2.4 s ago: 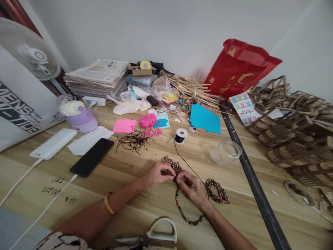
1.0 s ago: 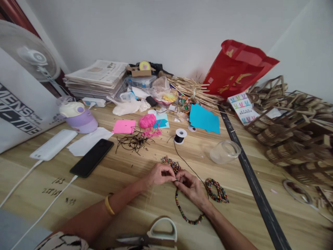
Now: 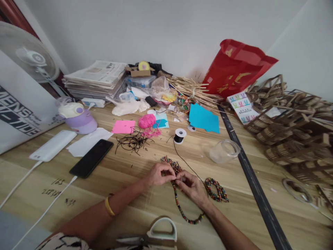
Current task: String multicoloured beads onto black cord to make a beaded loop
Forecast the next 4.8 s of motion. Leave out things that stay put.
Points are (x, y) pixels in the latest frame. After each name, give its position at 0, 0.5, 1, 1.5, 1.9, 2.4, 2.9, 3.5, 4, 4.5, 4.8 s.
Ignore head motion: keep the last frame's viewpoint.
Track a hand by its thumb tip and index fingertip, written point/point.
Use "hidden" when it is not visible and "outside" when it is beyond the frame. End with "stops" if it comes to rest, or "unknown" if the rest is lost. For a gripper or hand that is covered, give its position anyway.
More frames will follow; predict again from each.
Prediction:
left hand: (177, 178)/(175, 179) (176, 178)/(174, 179) (170, 170)/(169, 173) (166, 172)/(166, 174) (166, 174)/(166, 176) (167, 174)/(166, 177) (170, 174)/(171, 174) (172, 177)/(172, 176) (172, 178)/(173, 177) stops

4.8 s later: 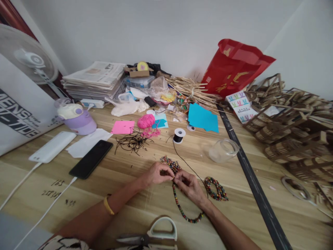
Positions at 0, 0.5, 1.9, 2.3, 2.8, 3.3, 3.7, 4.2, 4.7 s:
black cord strung with multicoloured beads: (184, 216) (184, 216) (186, 215) (188, 216) (184, 212) (179, 208) (175, 210) (167, 213) (166, 211)
left hand: (173, 179)/(174, 178) (174, 180)/(173, 180) (178, 181)/(176, 184) (180, 190)/(177, 189) (172, 185)/(169, 187) (167, 183)/(164, 184) (166, 181)/(164, 184) (165, 187)/(163, 190) (169, 186)/(165, 191)
right hand: (174, 180)/(176, 184) (174, 181)/(175, 182) (177, 182)/(176, 184) (180, 179)/(181, 182) (200, 203)/(198, 205) (200, 211)/(200, 217) (191, 201)/(190, 205) (177, 194)/(176, 200) (172, 189)/(168, 187)

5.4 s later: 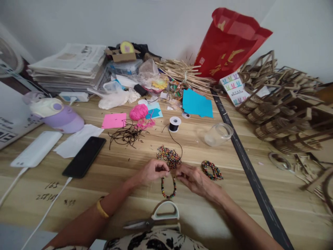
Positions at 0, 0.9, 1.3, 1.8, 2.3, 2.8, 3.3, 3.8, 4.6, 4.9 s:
black cord strung with multicoloured beads: (168, 197) (166, 190) (166, 179) (168, 179) (166, 179) (166, 178) (166, 176) (169, 180) (173, 190) (172, 190)
left hand: (169, 174)/(168, 175) (158, 158)/(155, 160) (155, 155)/(153, 156) (155, 156)/(153, 156) (153, 153)/(152, 156) (153, 151)/(151, 154) (152, 151)/(151, 152) (155, 159)/(151, 160) (156, 168)/(153, 170) (156, 168)/(153, 170)
right hand: (178, 177)/(177, 179) (187, 180)/(186, 186) (190, 181)/(189, 186) (197, 179)/(197, 183) (190, 185)/(190, 189) stops

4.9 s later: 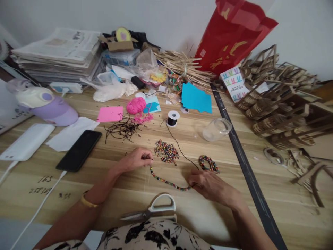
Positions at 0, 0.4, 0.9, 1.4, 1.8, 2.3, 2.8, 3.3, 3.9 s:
black cord strung with multicoloured beads: (169, 183) (166, 182) (167, 184) (166, 186) (165, 187) (165, 187) (165, 188) stops
left hand: (153, 162)/(150, 164) (153, 162)/(151, 164) (154, 160)/(151, 162) (153, 160)/(151, 162) (154, 160)/(152, 162) (154, 160)/(152, 162) (159, 163)/(159, 163) (167, 169)/(167, 168) (171, 173)/(166, 168)
right hand: (193, 183)/(194, 190) (188, 181)/(189, 188) (186, 179)/(188, 185) (183, 179)/(186, 186) (182, 180)/(183, 185) (184, 181)/(184, 186) (174, 179)/(174, 184) (169, 172)/(169, 170) (170, 174)/(170, 175)

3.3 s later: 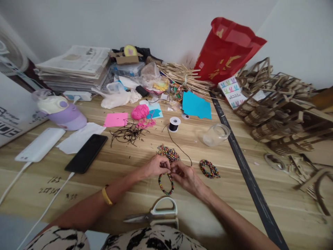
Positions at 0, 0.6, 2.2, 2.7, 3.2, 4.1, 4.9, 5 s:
left hand: (169, 172)/(169, 171) (173, 176)/(169, 171) (172, 177)/(171, 178) (169, 177)/(172, 177) (171, 172)/(169, 174) (173, 176)/(173, 179) stops
right hand: (171, 175)/(171, 173) (172, 177)/(172, 178) (175, 176)/(171, 178) (180, 176)/(178, 180) (183, 175)/(179, 177) (184, 175)/(182, 178) stops

